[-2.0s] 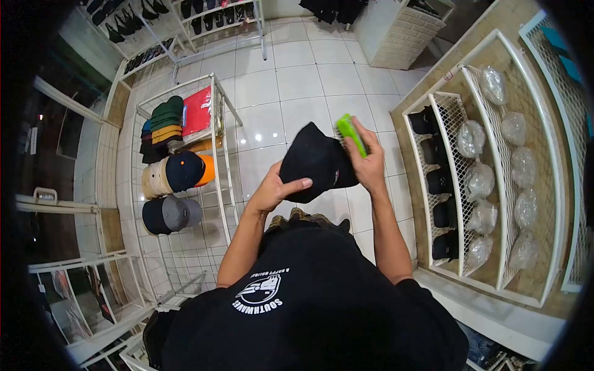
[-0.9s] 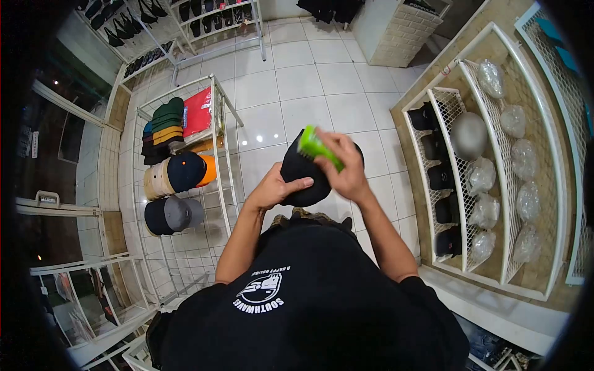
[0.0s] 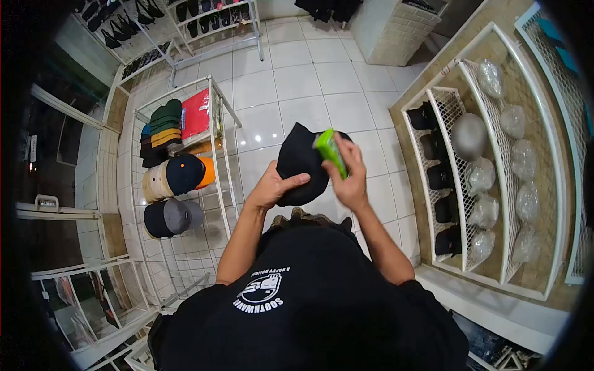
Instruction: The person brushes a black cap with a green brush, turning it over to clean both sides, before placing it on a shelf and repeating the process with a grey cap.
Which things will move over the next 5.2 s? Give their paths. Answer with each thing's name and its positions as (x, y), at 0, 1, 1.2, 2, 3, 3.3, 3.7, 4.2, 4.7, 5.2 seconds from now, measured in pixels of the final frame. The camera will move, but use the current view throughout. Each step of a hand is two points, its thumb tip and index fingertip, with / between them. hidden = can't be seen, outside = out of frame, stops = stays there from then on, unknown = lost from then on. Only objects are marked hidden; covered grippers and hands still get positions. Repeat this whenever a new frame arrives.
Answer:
black cap with pink and white logo: (303, 164) (306, 166) (300, 155) (302, 156) (315, 173) (314, 182) (306, 169) (315, 157) (334, 151) (344, 132)
green brush: (330, 152) (334, 147) (320, 165) (327, 164) (356, 143) (344, 147) (343, 158) (361, 147) (381, 152) (387, 140)
left hand: (308, 174)/(309, 159) (312, 174)/(313, 161) (306, 168)/(308, 157) (308, 162)/(310, 151) (298, 170)/(305, 154) (302, 168)/(309, 172) (283, 153)/(299, 155) (278, 146)/(294, 147) (305, 136)/(323, 139) (347, 168)/(353, 149)
right hand: (323, 163)/(332, 135) (324, 159)/(336, 130) (316, 175)/(323, 146) (321, 174)/(332, 144) (352, 150)/(357, 122) (338, 158)/(335, 126) (339, 172)/(342, 143) (355, 160)/(369, 133) (374, 152)/(390, 137) (363, 138)/(387, 127)

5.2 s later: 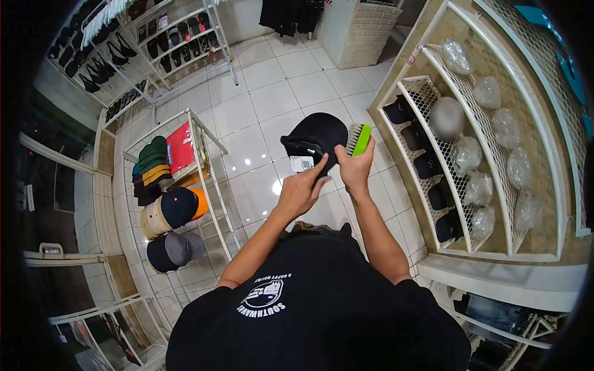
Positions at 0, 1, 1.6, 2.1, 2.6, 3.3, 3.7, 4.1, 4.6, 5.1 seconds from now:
black cap with pink and white logo: (316, 141) (329, 159) (322, 157) (323, 162) (310, 181) (306, 183) (300, 180) (300, 173) (301, 179) (298, 180)
green brush: (359, 140) (303, 157) (301, 159) (308, 149) (317, 153) (327, 147) (315, 156) (328, 152) (322, 140) (316, 151)
left hand: (324, 175)/(327, 156) (298, 179)/(300, 162) (292, 178)/(296, 151) (298, 179)/(300, 157) (303, 168)/(304, 166) (295, 161)/(293, 173) (288, 159)/(287, 172) (283, 157)/(283, 171) (287, 165)/(287, 173) (286, 165)/(285, 174)
right hand: (335, 144)/(358, 128) (304, 159)/(321, 131) (300, 163)/(312, 135) (305, 153)/(319, 127) (313, 161)/(319, 132) (321, 153)/(331, 129) (311, 164)/(319, 139) (321, 160)/(331, 136) (314, 149)/(322, 123) (308, 159)/(317, 134)

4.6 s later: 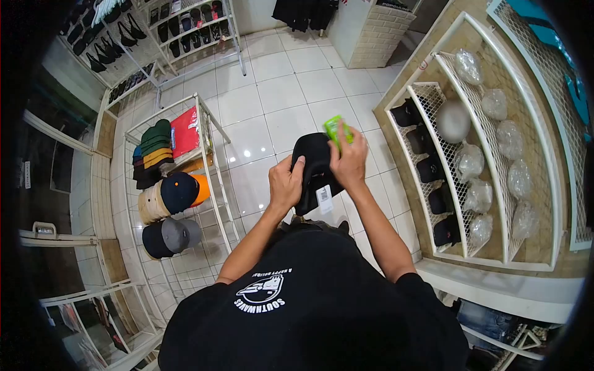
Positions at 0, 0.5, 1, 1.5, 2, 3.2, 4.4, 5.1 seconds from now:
black cap with pink and white logo: (315, 170) (311, 171) (308, 173) (307, 175) (305, 166) (310, 158) (318, 190) (316, 171)
green brush: (337, 133) (330, 144) (324, 144) (315, 148) (325, 146) (365, 142) (314, 141) (358, 128)
left hand: (302, 154)/(300, 163) (300, 154)/(298, 164) (301, 155)/(300, 164) (298, 153)/(296, 163) (292, 149)/(290, 158) (279, 156)/(280, 155) (301, 158)/(292, 167) (296, 153)/(292, 158)
right hand: (329, 142)/(339, 117) (322, 151)/(333, 127) (320, 153)/(329, 129) (310, 160)/(318, 134) (320, 153)/(331, 128) (346, 144)/(365, 125) (310, 147)/(328, 123) (341, 134)/(367, 120)

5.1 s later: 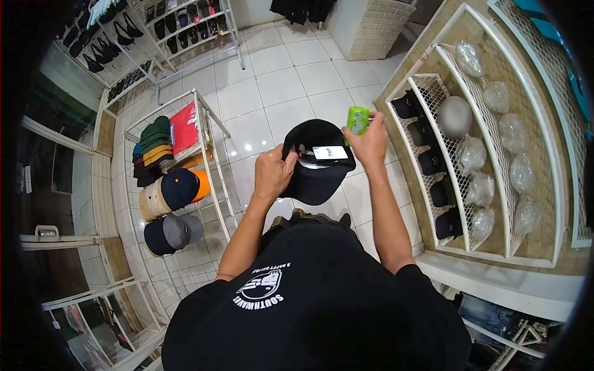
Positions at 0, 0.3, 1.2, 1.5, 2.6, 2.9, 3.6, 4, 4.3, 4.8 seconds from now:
black cap with pink and white logo: (316, 164) (326, 160) (458, 171) (497, 177) (433, 124) (420, 101) (434, 79) (433, 80) (435, 83) (434, 87)
green brush: (358, 121) (379, 124) (507, 198) (567, 181) stops
left hand: (295, 147)/(291, 152) (303, 144)/(299, 149) (456, 144)/(444, 147) (505, 156)/(489, 156) (426, 119)/(418, 123) (415, 97)/(410, 100) (422, 69)/(426, 82) (414, 78)/(413, 81) (410, 77)/(411, 79) (416, 82)/(416, 82)
right hand: (341, 127)/(367, 112) (368, 128)/(390, 116) (503, 198)/(515, 194) (566, 180)/(573, 180) (434, 157)/(436, 153) (424, 115)/(421, 118) (429, 93)/(434, 79) (419, 84)/(423, 75) (420, 88)/(423, 79) (420, 98)/(429, 93)

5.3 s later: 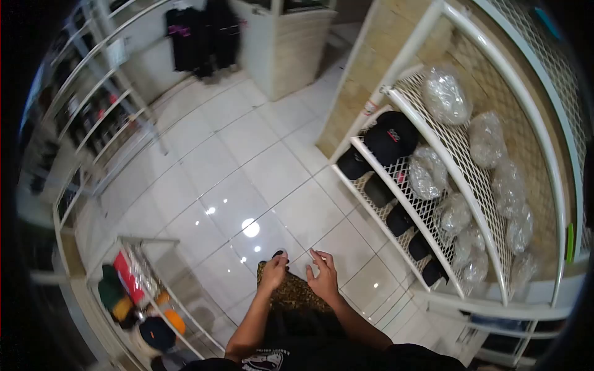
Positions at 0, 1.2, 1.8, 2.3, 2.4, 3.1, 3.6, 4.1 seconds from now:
green brush: (570, 243) (570, 243) (570, 243) (570, 243) (570, 243) (570, 243) (573, 252) (436, 325)
grey cap: hidden outside (174, 370) (205, 353) (219, 362) (496, 303) (504, 308) (417, 354)
left hand: (284, 248)/(287, 255) outside (174, 370)/(174, 369) outside/(186, 361) (194, 370)/(192, 353) (506, 290)/(503, 272) (519, 287)/(515, 279) (417, 337)/(423, 310)
right hand: (308, 263)/(312, 247) outside (189, 369)/(191, 360) (202, 344)/(204, 338) (224, 348)/(221, 343) (546, 281)/(552, 273) (573, 253)/(582, 241) (432, 337)/(451, 324)

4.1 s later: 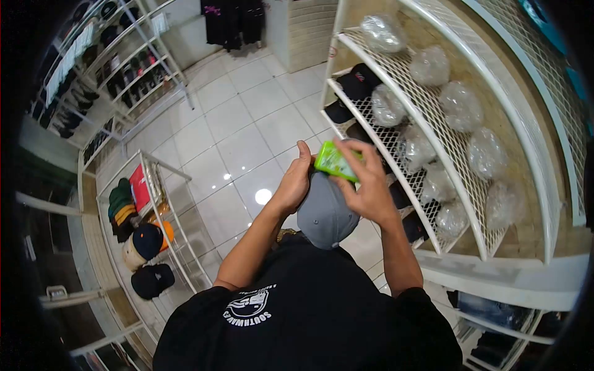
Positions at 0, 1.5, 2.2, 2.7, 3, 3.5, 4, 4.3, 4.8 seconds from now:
green brush: (338, 161) (317, 158) (318, 180) (320, 177) (314, 167) (307, 183) (321, 183) (318, 186) (320, 179)
grey cap: (327, 206) (287, 206) (297, 204) (300, 206) (301, 213) stops
left hand: (299, 137)/(334, 157) (270, 178)/(284, 185) (274, 174)/(288, 182) (278, 175)/(287, 186) (287, 181)/(296, 191) (283, 180)/(296, 186) (276, 180)/(288, 189) stops
right hand: (336, 176)/(337, 138) (310, 168)/(322, 139) (314, 188)/(321, 159) (315, 187)/(322, 158) (310, 178)/(311, 149) (307, 194)/(308, 163) (314, 193)/(325, 165) (312, 193)/(322, 167) (314, 185)/(329, 159)

